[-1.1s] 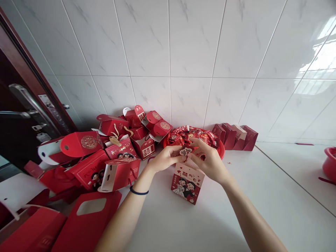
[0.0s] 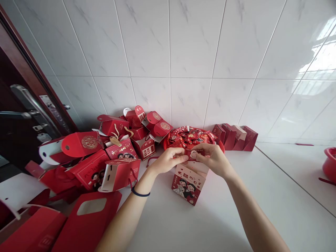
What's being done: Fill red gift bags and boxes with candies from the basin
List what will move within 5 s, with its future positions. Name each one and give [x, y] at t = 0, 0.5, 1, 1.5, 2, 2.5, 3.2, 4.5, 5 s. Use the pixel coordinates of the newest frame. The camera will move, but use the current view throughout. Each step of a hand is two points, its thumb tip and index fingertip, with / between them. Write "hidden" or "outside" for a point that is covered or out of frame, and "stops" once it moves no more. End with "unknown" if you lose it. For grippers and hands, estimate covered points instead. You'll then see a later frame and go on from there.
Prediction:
red gift bag with cartoon wedding couple: [188, 182] [189, 182] [189, 184] [189, 185] [189, 183] [190, 181] [194, 174] [198, 175] [195, 170]
handful of red wrapped candies: [191, 155] [196, 150] [192, 160] [190, 165] hidden hidden hidden hidden hidden
left hand: [190, 156]/[186, 162] [188, 160]/[189, 159] [186, 168]/[190, 159] [185, 170]/[191, 159] [186, 165]/[190, 158] [185, 164]/[190, 154] [189, 153]/[190, 148] [187, 154]/[187, 149] [185, 148]/[186, 151]
right hand: [191, 152]/[190, 153] [196, 149]/[196, 143] [191, 160]/[190, 159] [194, 164]/[188, 168] [198, 162]/[194, 150] [201, 164]/[204, 162] [203, 153]/[202, 147] [204, 147]/[206, 153] [206, 146]/[205, 153]

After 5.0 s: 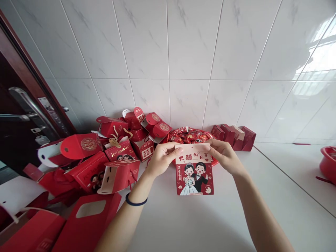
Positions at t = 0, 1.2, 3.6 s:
red gift bag with cartoon wedding couple: [194, 171] [199, 166] hidden
left hand: [184, 149]/[185, 152] [186, 147]/[183, 156] [187, 163]/[191, 168]
right hand: [204, 146]/[203, 153] [207, 146]/[210, 155] unknown

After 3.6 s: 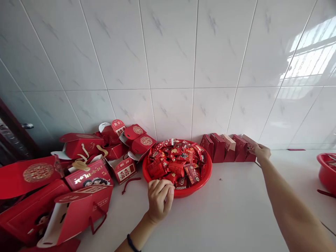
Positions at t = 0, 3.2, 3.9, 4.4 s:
plain red gift bag with oval window: [52, 247] outside outside outside
left hand: [169, 187]/[174, 192] outside/[62, 244] [105, 228]/[104, 229] [133, 195]/[146, 219]

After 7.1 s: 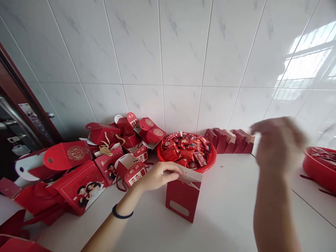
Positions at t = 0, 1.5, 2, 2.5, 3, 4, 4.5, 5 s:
left hand: [179, 175]/[183, 177] [180, 146]/[180, 153] [184, 149]/[182, 156] [180, 146]/[182, 152] [183, 149]/[182, 152] [187, 154]/[187, 150] [185, 151]/[182, 158] [180, 146]/[181, 150]

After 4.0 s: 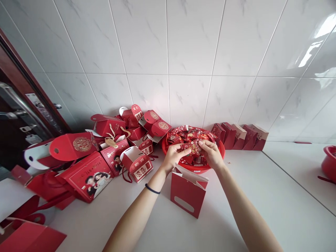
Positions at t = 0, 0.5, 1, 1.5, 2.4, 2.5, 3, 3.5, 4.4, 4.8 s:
bunch of red and gold candy packets: [193, 147] [194, 150] [191, 147] [190, 145] [187, 144] [188, 144] [191, 145] [185, 142] stops
left hand: [194, 149]/[194, 145] [192, 146]/[188, 153] [187, 141]/[188, 145] [187, 141]/[186, 144] [185, 146]/[184, 138] [185, 147]/[186, 140] [190, 146]/[190, 144] [187, 143]/[184, 144] stops
right hand: [199, 142]/[200, 149] [199, 142]/[200, 146] [198, 142]/[201, 148] [204, 137]/[202, 140] [203, 151]/[205, 150] [203, 150]/[206, 148] [200, 148]/[198, 150] [207, 151]/[202, 151] [208, 159]/[216, 160] [207, 155]/[209, 157]

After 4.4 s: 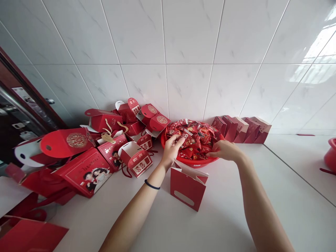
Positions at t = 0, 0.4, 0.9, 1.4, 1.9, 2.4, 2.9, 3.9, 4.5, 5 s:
plain red gift bag with oval window: [188, 186] [188, 186] [188, 186] [188, 186] [188, 186] [188, 186] [188, 186] [188, 186] [187, 184] [188, 178]
bunch of red and gold candy packets: [185, 138] [186, 139] [186, 139] [183, 138] [180, 136] [176, 136] [173, 135] [175, 139] [181, 149] [180, 148]
red wrapped candy packet: hidden hidden hidden hidden hidden hidden [195, 130] [211, 139] [200, 151] [192, 157]
left hand: [187, 137]/[184, 138] [187, 138]/[184, 138] [187, 137]/[184, 138] [183, 135]/[181, 136] [181, 135]/[179, 134] [177, 133]/[174, 136] [176, 132]/[172, 135] [174, 141]/[178, 144] [185, 157]/[186, 162] [185, 155]/[184, 162]
right hand: [208, 153]/[216, 154] [207, 150]/[209, 151] [199, 159]/[203, 157] [212, 129]/[214, 134] [207, 126]/[208, 127] [208, 127]/[204, 126] [196, 130]/[192, 124] [208, 144]/[208, 137] [199, 157]/[193, 156] [191, 157]/[187, 157]

